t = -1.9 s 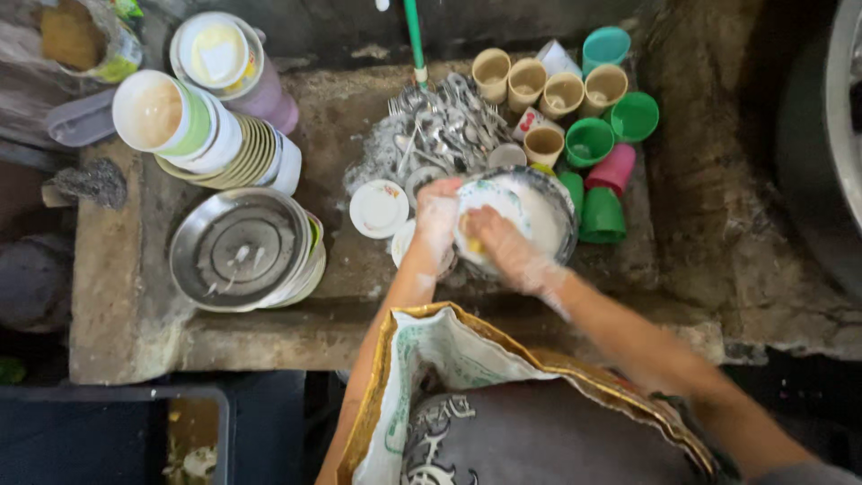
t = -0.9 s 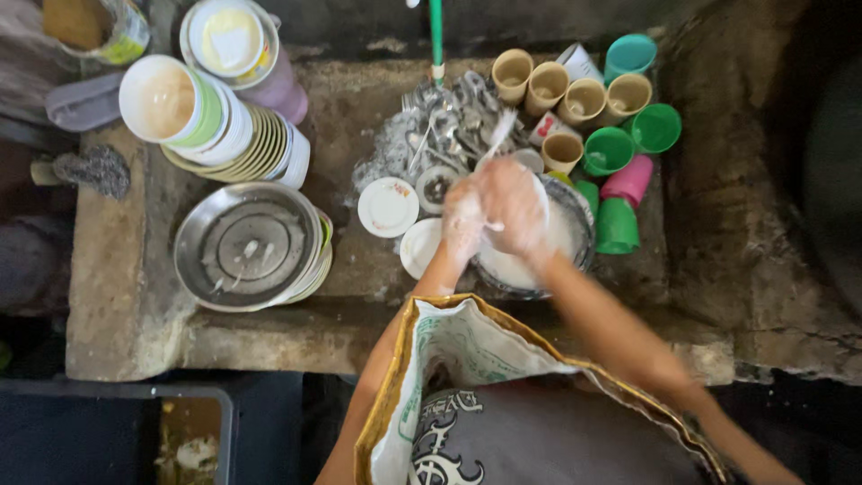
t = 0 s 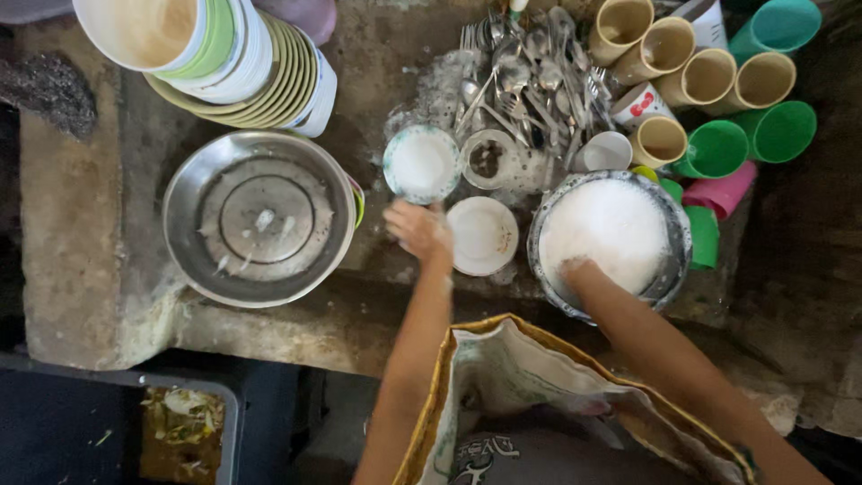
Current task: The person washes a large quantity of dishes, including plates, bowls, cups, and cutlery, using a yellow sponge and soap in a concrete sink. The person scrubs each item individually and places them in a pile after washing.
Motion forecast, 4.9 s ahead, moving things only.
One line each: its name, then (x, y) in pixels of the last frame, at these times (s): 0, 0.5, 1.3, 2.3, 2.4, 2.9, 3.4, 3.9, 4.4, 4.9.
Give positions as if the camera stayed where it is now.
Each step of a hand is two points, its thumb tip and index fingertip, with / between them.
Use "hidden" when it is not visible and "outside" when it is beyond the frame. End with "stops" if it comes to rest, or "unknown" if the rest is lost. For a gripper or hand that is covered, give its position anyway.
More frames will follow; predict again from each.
yellow sponge: hidden hidden (561, 216) (559, 200) (548, 189) (583, 204) (614, 217) (643, 229) (663, 249) (636, 215)
white saucer with faint pattern: (481, 236) (471, 244) (454, 246) (598, 254) (591, 247) (597, 219) (568, 251) (404, 181) (398, 188) (398, 188)
pink-rimmed floral saucer: hidden hidden (471, 269) (471, 269) (471, 269) (471, 269) (471, 269) (471, 269) (470, 242) (496, 248)
left hand: (447, 211)/(410, 200) (454, 223)/(430, 210) (444, 218)/(437, 216) (522, 172)/(548, 168) (527, 157)/(552, 169) (535, 164)/(551, 174) (540, 172)/(542, 179) (417, 184)/(400, 168) (435, 218)/(419, 218) (460, 217)/(454, 205)
right hand: (542, 253)/(549, 237) (550, 249)/(551, 232) (551, 231)/(561, 215) (543, 235)/(569, 172) (554, 259)/(548, 193) (555, 209)/(563, 186) (560, 187)/(562, 169) (634, 239)/(646, 214) (666, 255)/(671, 230) (618, 223)/(619, 206)

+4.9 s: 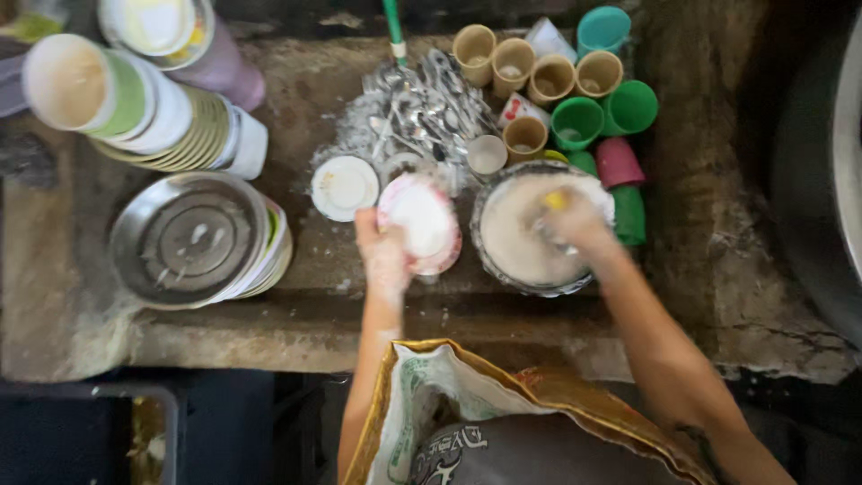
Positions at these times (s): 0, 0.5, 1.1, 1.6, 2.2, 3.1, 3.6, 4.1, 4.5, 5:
yellow sponge: (554, 202) (501, 200) (492, 191) (496, 212) hidden hidden (534, 234) (525, 158) (488, 203) (529, 148)
pink-rimmed floral saucer: (416, 218) (517, 230) (516, 197) (490, 198) (427, 183) (330, 193) stops
pink-rimmed floral saucer: (434, 253) (434, 253) (434, 253) (434, 253) (434, 253) (434, 253) (434, 248) (461, 224) (510, 244) (510, 214)
left hand: (406, 223)/(399, 214) (479, 195)/(489, 184) (457, 176)/(474, 169) (439, 174)/(462, 171) (401, 167)/(401, 175) (420, 246)/(406, 240) (423, 239)/(416, 243) (447, 192)/(447, 172) (470, 198)/(473, 188) (451, 168)/(475, 175)
right hand: (540, 210)/(540, 198) (494, 225)/(493, 191) (498, 197)/(504, 176) (507, 217)/(504, 203) (516, 250)/(506, 226) (537, 260)/(537, 248) (530, 248)/(533, 228) (506, 171)/(525, 137) (480, 252)/(477, 192) (498, 177)/(518, 159)

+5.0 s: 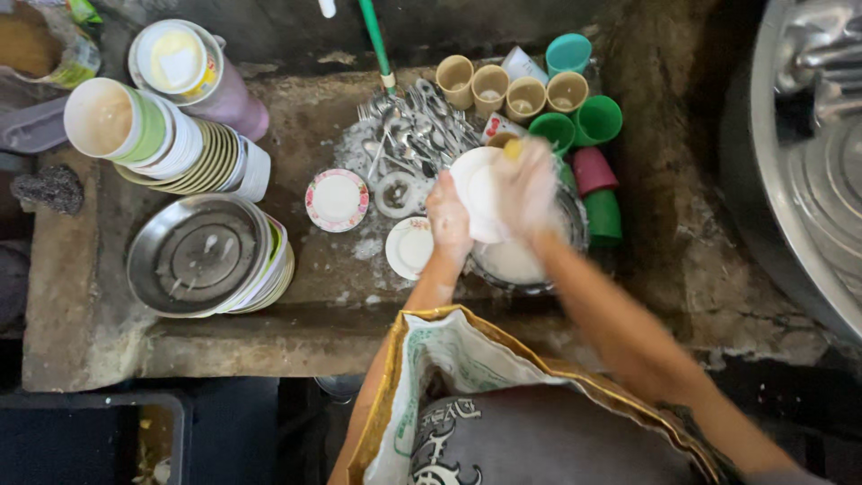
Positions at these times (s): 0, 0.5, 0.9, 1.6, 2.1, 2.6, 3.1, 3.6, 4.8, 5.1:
yellow sponge: (513, 150) hidden hidden hidden (528, 234) (467, 206) (516, 150) (479, 152) hidden hidden
pink-rimmed floral saucer: (485, 194) (479, 192) (474, 185) (311, 186) (323, 192) (323, 192) (323, 192) (323, 192) hidden hidden
white saucer with red and orange flowers: (414, 248) (414, 248) (414, 248) (414, 248) (400, 227) (463, 209) (494, 205) (475, 205) (342, 208) (342, 208)
left hand: (444, 173)/(468, 180) (457, 189)/(459, 191) (451, 179)/(463, 181) (363, 211)/(349, 198) (413, 243)/(408, 229) (437, 191)/(449, 179) (445, 191)/(460, 195) (451, 196)/(455, 179) (427, 248)/(415, 234) (439, 280)/(419, 275)
right hand: (487, 177)/(504, 160) (479, 222)/(474, 206) (468, 208)/(461, 195) (530, 252)/(536, 244) (525, 243)/(529, 233) (471, 223)/(458, 183) (492, 184)/(499, 165) (477, 176)/(474, 156) (520, 267)/(528, 250) (519, 263)/(528, 248)

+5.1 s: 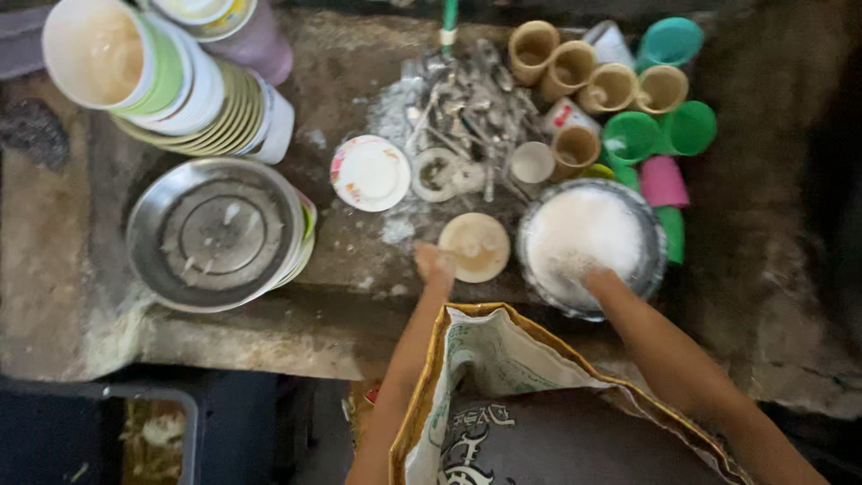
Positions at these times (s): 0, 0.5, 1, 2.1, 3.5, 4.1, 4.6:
yellow sponge: hidden (583, 228) (526, 200) hidden hidden (593, 174) hidden
beige saucer: (473, 247) (440, 215) (527, 225) (538, 190) (353, 133) stops
white saucer with small floral print: hidden (473, 255) (473, 255) (473, 255) (473, 255) (468, 195) (533, 212)
left hand: (453, 258)/(432, 251) (433, 206)/(425, 212) (474, 179)/(492, 167) (484, 156)/(500, 158) (458, 255)/(443, 246) (451, 202)/(443, 179) (482, 169)/(517, 168)
right hand: (543, 250)/(553, 236) (577, 240)/(584, 231) (514, 202)/(526, 157) (516, 195)/(514, 176) (552, 265)/(560, 248) (582, 188)/(594, 158) (518, 221)/(516, 187)

